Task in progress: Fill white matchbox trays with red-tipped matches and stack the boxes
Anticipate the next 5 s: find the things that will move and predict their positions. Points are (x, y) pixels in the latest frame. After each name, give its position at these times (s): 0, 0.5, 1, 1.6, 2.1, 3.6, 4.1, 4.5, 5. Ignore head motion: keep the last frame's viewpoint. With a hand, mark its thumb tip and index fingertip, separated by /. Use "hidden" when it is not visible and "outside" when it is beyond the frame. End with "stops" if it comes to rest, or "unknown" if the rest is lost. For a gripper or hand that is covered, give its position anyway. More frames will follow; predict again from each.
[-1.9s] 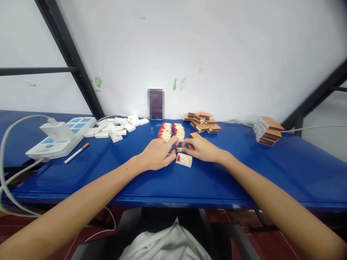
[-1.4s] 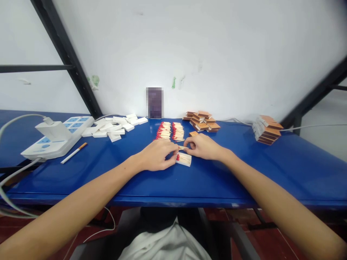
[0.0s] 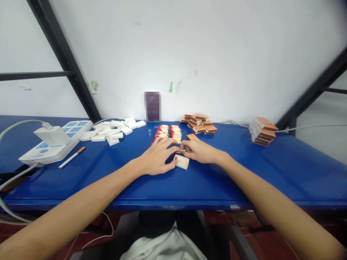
small bunch of red-tipped matches: (182, 150) (180, 150) (179, 151) (180, 149) (180, 149) (181, 159) hidden hidden hidden
left hand: (177, 160)/(182, 154) (180, 162)/(180, 156) (179, 161)/(180, 156) (178, 158)/(180, 156) (178, 157)/(179, 157) (176, 155)/(168, 162) (175, 153)/(169, 159) (175, 151)/(174, 154) (176, 156)/(165, 163)
right hand: (183, 153)/(183, 153) (182, 151)/(181, 152) (181, 152)/(176, 154) (180, 151)/(179, 152) (181, 150)/(180, 151) (184, 162)/(185, 162) (182, 152)/(183, 154) (182, 153)/(181, 153) (187, 153)/(188, 154)

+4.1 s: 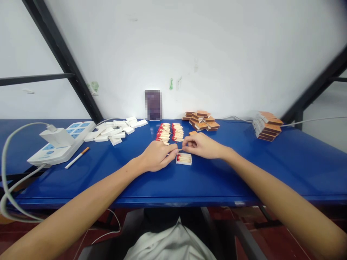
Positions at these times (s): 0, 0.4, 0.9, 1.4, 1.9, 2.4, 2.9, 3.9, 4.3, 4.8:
left hand: (177, 151)/(172, 157) (177, 149)/(176, 151) (179, 153)/(168, 160) (176, 159)/(166, 163) (176, 157)/(166, 161) (176, 158)/(177, 152) (179, 164)/(177, 156) (181, 167)/(187, 155) (180, 162)/(186, 155) (181, 162)/(184, 157)
right hand: (184, 150)/(185, 152) (185, 150)/(184, 150) (190, 150)/(190, 151) (189, 157)/(191, 158) (187, 159)/(184, 153) (189, 161)/(182, 156) (186, 161)/(181, 156) (193, 134)/(194, 126) (195, 142)/(191, 135) (188, 145)/(180, 139)

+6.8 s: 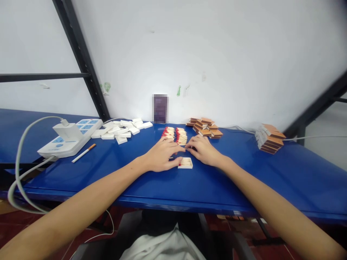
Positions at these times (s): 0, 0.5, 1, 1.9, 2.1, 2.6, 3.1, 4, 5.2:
left hand: (182, 159)/(185, 153) (175, 147)/(175, 148) (177, 153)/(179, 150) (175, 152)/(175, 150) (173, 151)/(175, 149) (173, 152)/(178, 149) stops

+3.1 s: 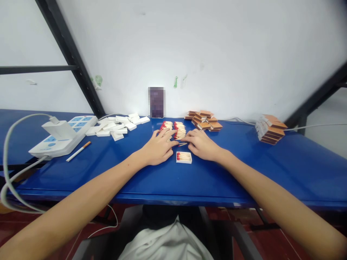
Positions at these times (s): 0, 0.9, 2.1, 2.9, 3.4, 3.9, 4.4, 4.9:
left hand: (171, 148)/(179, 144) (172, 148)/(178, 144) (173, 148)/(177, 144) (173, 148)/(175, 146) (172, 146)/(174, 142) (171, 143)/(174, 142) (169, 137)/(172, 140) (169, 136)/(172, 140)
right hand: (189, 144)/(180, 142) (191, 144)/(181, 140) (189, 144)/(182, 143) (184, 144)/(185, 146) (186, 138)/(182, 135) (188, 132)/(187, 128) (187, 135)/(187, 133) (186, 134)/(187, 135)

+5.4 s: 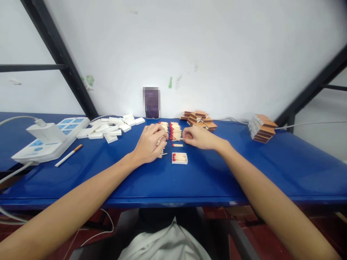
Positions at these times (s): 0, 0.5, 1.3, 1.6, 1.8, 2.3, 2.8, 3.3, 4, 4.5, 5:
left hand: (164, 137)/(167, 141) (166, 141)/(168, 144) (166, 142)/(169, 144) (166, 147)/(172, 149) (166, 148)/(172, 150) (166, 149)/(173, 150) (165, 147)/(168, 150) stops
right hand: (185, 140)/(186, 141) (185, 146)/(184, 149) (184, 146)/(184, 146) (182, 144)/(181, 146) (180, 145)/(180, 147) stops

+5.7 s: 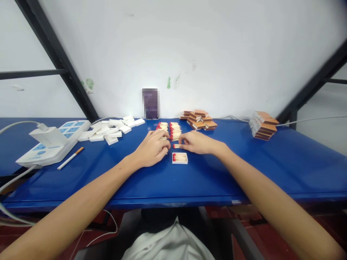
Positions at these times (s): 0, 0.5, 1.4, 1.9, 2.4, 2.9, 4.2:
small bunch of red-tipped matches: (177, 146) (177, 146) (177, 146) (178, 147) (179, 144) (177, 149) (178, 157)
left hand: (166, 147)/(168, 151) (166, 147)/(168, 151) (166, 148)/(169, 152) (166, 147)/(168, 153) (165, 145)/(167, 151) (164, 144)/(166, 149) (175, 162)/(176, 158)
right hand: (180, 147)/(182, 147) (182, 146)/(183, 148) (181, 146)/(183, 148) (182, 149)/(184, 149) (183, 147)/(185, 147) (183, 152)/(184, 153) (183, 159)/(183, 160)

